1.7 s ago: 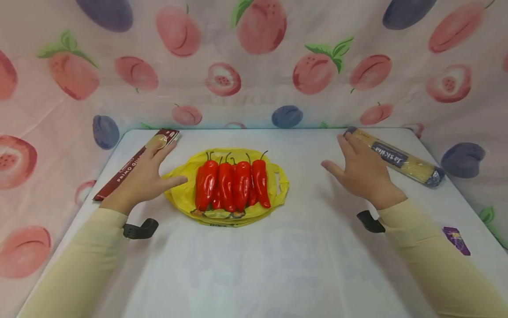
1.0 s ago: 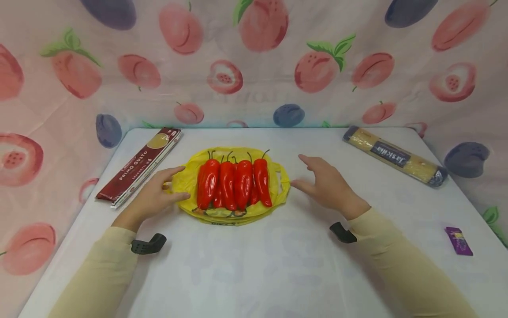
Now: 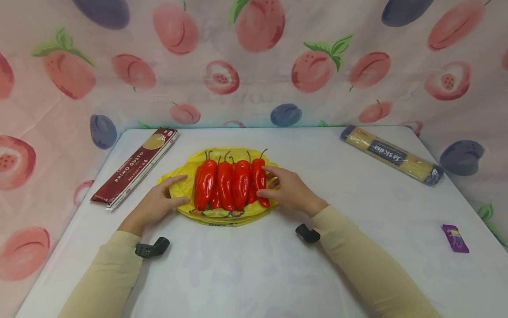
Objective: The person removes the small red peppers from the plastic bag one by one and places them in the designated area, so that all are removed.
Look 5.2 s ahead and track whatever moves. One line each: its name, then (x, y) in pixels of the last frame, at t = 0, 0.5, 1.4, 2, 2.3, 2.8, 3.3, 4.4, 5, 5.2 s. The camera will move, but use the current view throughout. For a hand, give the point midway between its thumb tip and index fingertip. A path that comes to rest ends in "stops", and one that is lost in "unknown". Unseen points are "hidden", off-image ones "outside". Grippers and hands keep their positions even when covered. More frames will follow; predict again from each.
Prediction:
small red pepper: (259, 181) (258, 180) (258, 181) (266, 169) (283, 164) (310, 166) (336, 167) (372, 175) (377, 177) (379, 177)
right hand: (260, 181) (256, 178) (256, 178) (263, 167) (281, 161) (311, 161) (334, 164) (372, 172) (379, 175) (381, 174)

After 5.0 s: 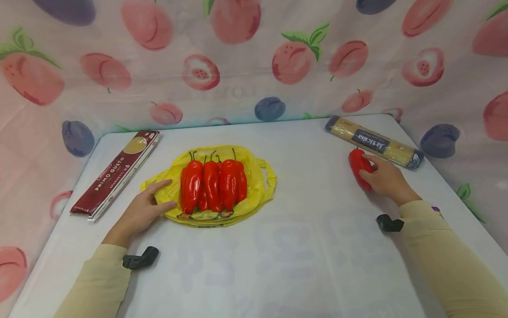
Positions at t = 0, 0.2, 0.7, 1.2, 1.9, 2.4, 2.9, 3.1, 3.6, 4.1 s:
right hand: (364, 165) (365, 164) (362, 160) (336, 155) (275, 166) (248, 176) (235, 179) (233, 180) (227, 179) (224, 179)

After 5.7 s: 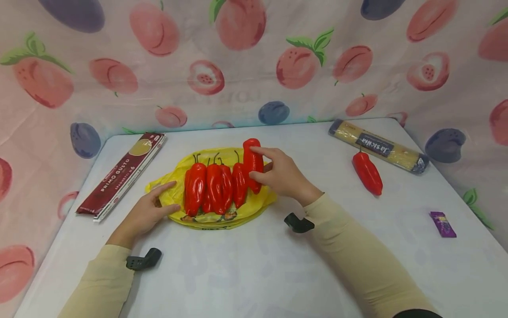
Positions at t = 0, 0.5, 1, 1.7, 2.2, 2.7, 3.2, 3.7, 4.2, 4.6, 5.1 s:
small red pepper without stem: (253, 164) (273, 164) (298, 164) (326, 170) (338, 173) (344, 174) stops
right hand: (251, 162) (273, 160) (298, 161) (326, 168) (338, 170) (346, 171) (347, 171) (348, 171) (349, 170) (353, 166) (338, 161)

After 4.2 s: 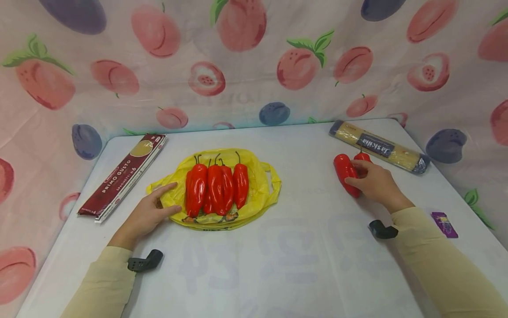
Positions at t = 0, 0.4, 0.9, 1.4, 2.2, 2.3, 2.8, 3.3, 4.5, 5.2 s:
small red pepper: (216, 188) (216, 188) (216, 188) (216, 188) (216, 188) (216, 188) (216, 188) (216, 188) (217, 184) (232, 172)
right hand: (350, 171) (354, 167) (339, 162) (300, 167) (249, 179) (244, 181) (227, 186) (218, 186) (213, 188) (228, 177)

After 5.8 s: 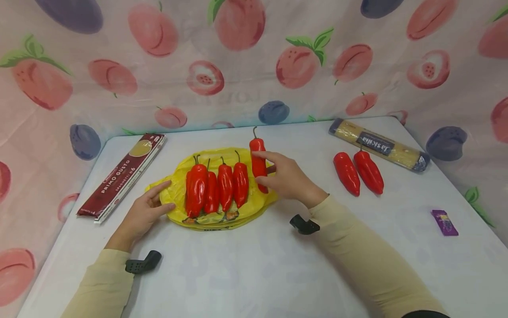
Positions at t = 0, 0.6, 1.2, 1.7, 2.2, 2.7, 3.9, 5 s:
small red pepper: (259, 164) (293, 168) (313, 172) (323, 175) (325, 176) (324, 176) (311, 178) (322, 176)
right hand: (256, 166) (290, 169) (310, 173) (320, 175) (323, 174) (323, 173) (315, 174) (325, 175)

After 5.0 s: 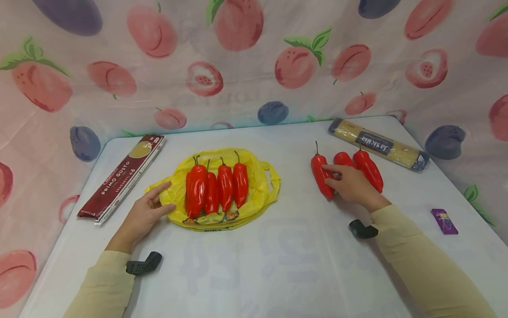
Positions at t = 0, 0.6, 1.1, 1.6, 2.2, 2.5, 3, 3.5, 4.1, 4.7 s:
right hand: (325, 175) (326, 173) (309, 164) (257, 167) (215, 181) (202, 186) (194, 186) stops

